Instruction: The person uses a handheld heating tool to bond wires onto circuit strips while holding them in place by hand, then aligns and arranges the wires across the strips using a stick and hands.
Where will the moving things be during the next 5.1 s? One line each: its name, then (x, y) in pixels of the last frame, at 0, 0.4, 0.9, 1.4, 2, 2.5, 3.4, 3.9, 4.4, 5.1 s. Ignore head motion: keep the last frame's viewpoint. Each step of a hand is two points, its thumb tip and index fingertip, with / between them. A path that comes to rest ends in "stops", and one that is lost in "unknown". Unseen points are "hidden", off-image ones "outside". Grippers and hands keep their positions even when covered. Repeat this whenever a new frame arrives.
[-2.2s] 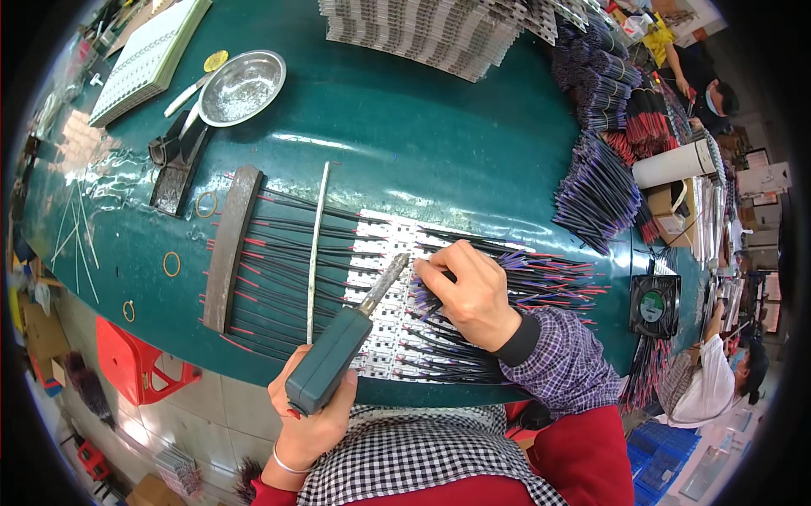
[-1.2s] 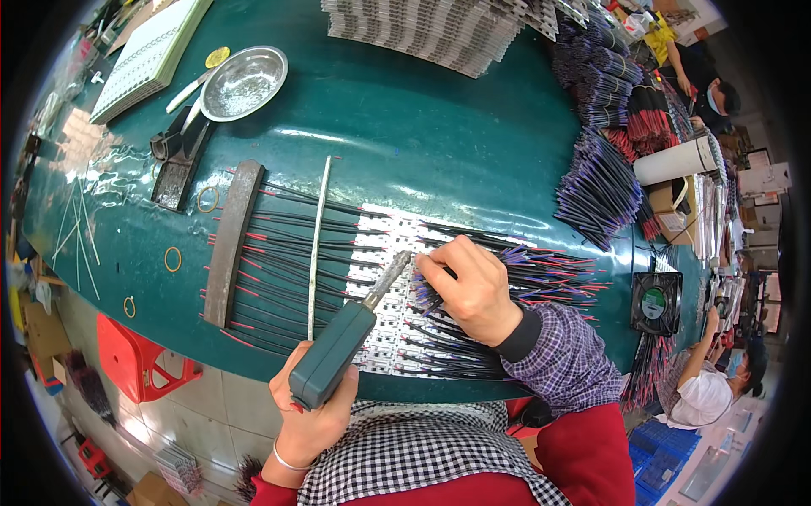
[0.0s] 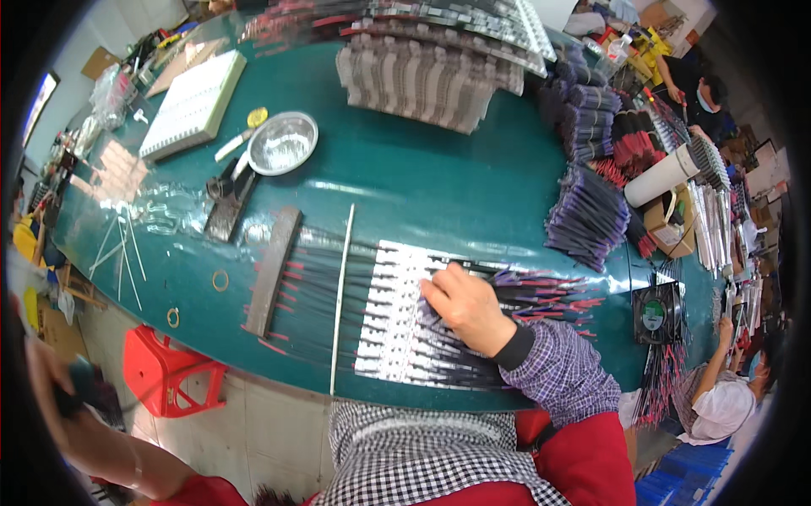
dark green soldering gun: (86, 386) (227, 343) (214, 364) (216, 375) (304, 298) (259, 323) (301, 333) (327, 360) (356, 363) (361, 358)
handful of black wires with purple tips: (495, 295) (483, 267) (472, 195) (478, 205) (472, 215) (479, 241) (494, 299) (502, 302) (501, 305) (497, 307)
left hand: (63, 386)/(43, 353) (255, 374)/(242, 345) (266, 396)/(247, 373) (278, 396)/(272, 390) (310, 369)/(303, 362) (300, 359)/(299, 364) (331, 365)/(313, 339) (350, 388)/(333, 360) (369, 385)/(362, 370) (366, 382)/(363, 372)
right hand: (438, 303)/(428, 284) (498, 265)/(479, 228) (474, 221)/(479, 228) (459, 233)/(464, 230) (419, 241)/(419, 232) (405, 300)/(407, 289) (441, 299)/(427, 284) (447, 308)/(433, 286) (445, 314)/(428, 297) (438, 318)/(432, 300)

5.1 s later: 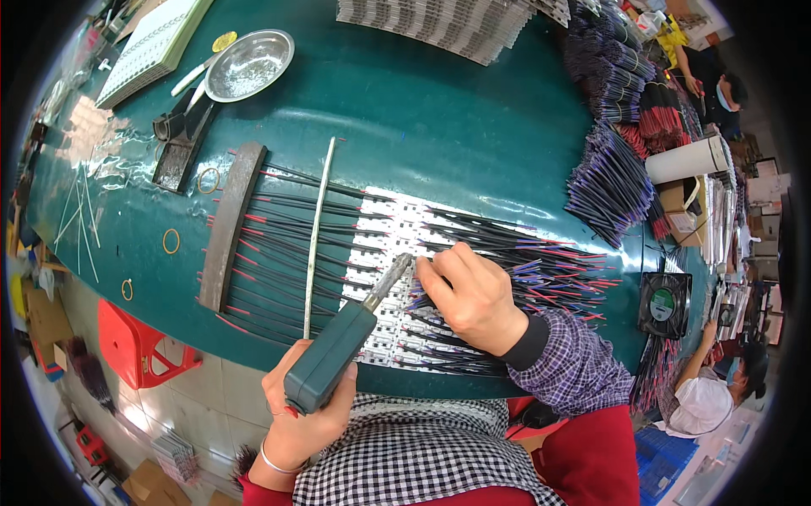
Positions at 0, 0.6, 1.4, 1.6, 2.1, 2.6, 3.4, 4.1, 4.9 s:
dark green soldering gun: (340, 339) (291, 356) (346, 352) (346, 350) (305, 361) (297, 357) (325, 362) (346, 364) (347, 367)
handful of black wires with purple tips: (511, 281) (508, 279) (510, 278) (506, 275) (507, 273) (508, 289) (510, 290) (507, 294) (504, 297)
left hand: (347, 368)/(343, 357) (318, 385)/(300, 362) (349, 381)/(346, 371) (348, 381)/(345, 372) (327, 387)/(313, 368) (322, 390)/(303, 361) (340, 391)/(330, 373) (353, 387)/(346, 381) (354, 391)/(346, 384)
right hand: (437, 289)/(430, 266) (435, 289)/(429, 269) (436, 289)/(425, 266) (435, 294)/(428, 277) (432, 289)/(429, 275) (446, 288)/(419, 248) (448, 295)/(424, 273) stops

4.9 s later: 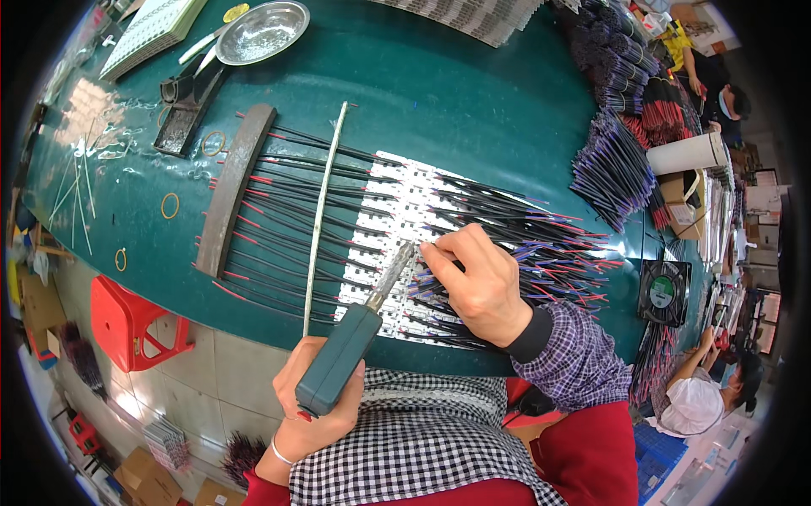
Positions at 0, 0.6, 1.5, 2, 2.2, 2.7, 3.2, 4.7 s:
dark green soldering gun: (348, 340) (313, 347) (308, 347) (332, 345) (338, 343) (336, 346) (338, 343) (307, 359)
handful of black wires with purple tips: (512, 268) (512, 268) (514, 281) (512, 281) (509, 281) (512, 281) (510, 282) (507, 284)
left hand: (355, 366)/(348, 358) (336, 373)/(328, 365) (328, 379)/(315, 355) (343, 373)/(338, 360) (349, 372)/(345, 363) (341, 376)/(337, 367) (345, 370)/(340, 363) (330, 381)/(320, 370)
right hand: (444, 269)/(429, 247) (438, 275)/(433, 253) (452, 281)/(429, 255) (439, 283)/(428, 265) (435, 286)/(426, 266) (444, 282)/(427, 264) (437, 282)/(428, 265) (431, 286)/(425, 267)

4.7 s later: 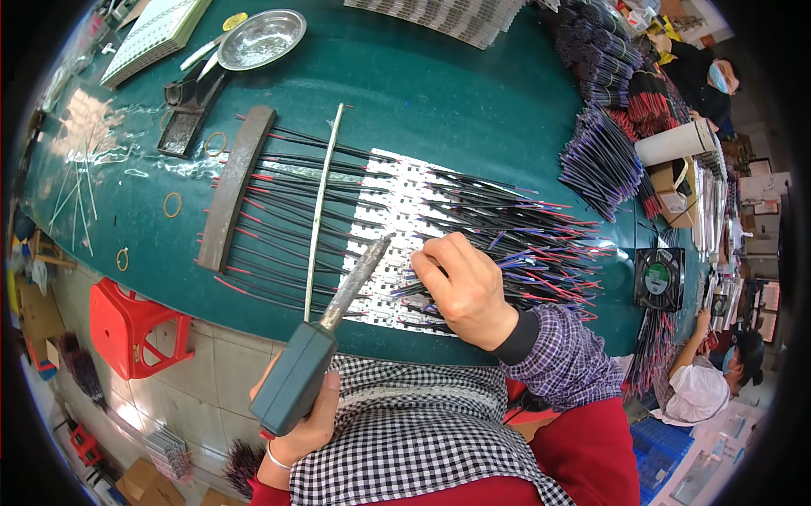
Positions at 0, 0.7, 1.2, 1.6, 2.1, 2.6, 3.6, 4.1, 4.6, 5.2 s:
dark green soldering gun: (308, 353) (263, 298) (254, 300) (247, 295) (281, 327) (316, 345) (332, 354) (317, 362) (332, 358) (313, 372)
handful of black wires with purple tips: (501, 272) (498, 219) (496, 136) (497, 179) (493, 258) (502, 274) (496, 278) stops
left hand: (331, 374)/(321, 364) (299, 340)/(282, 316) (282, 350)/(270, 331) (284, 342)/(263, 318) (309, 357)/(299, 345) (337, 375)/(324, 363) (340, 381)/(335, 373) (332, 391)/(325, 379) (340, 386)/(335, 376) (335, 396)/(328, 388)
right hand: (427, 277)/(421, 258) (509, 249)/(519, 200) (470, 168)/(464, 161) (410, 241)/(407, 224) (420, 281)/(410, 249) (428, 290)/(419, 266) (428, 296)/(421, 272) stops

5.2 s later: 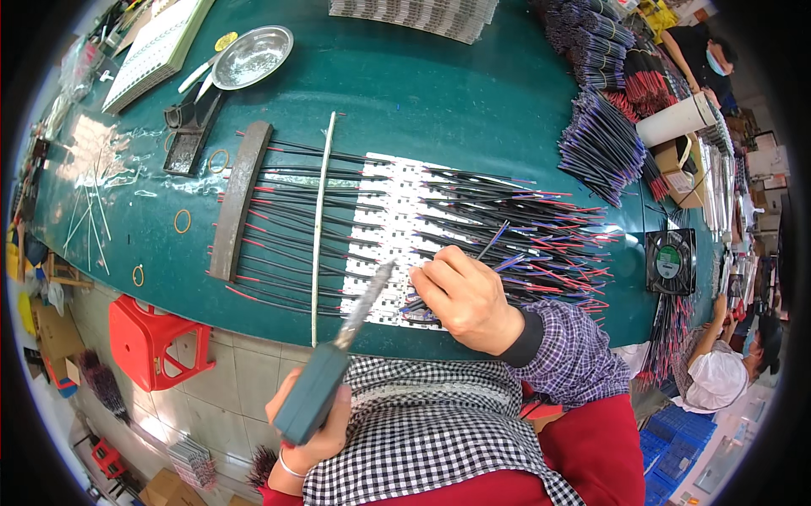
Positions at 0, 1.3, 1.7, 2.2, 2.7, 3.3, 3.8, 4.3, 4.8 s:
dark green soldering gun: (324, 372) (331, 366) (338, 363) (342, 363) (330, 364) (340, 361) (330, 371) (347, 371) (341, 372)

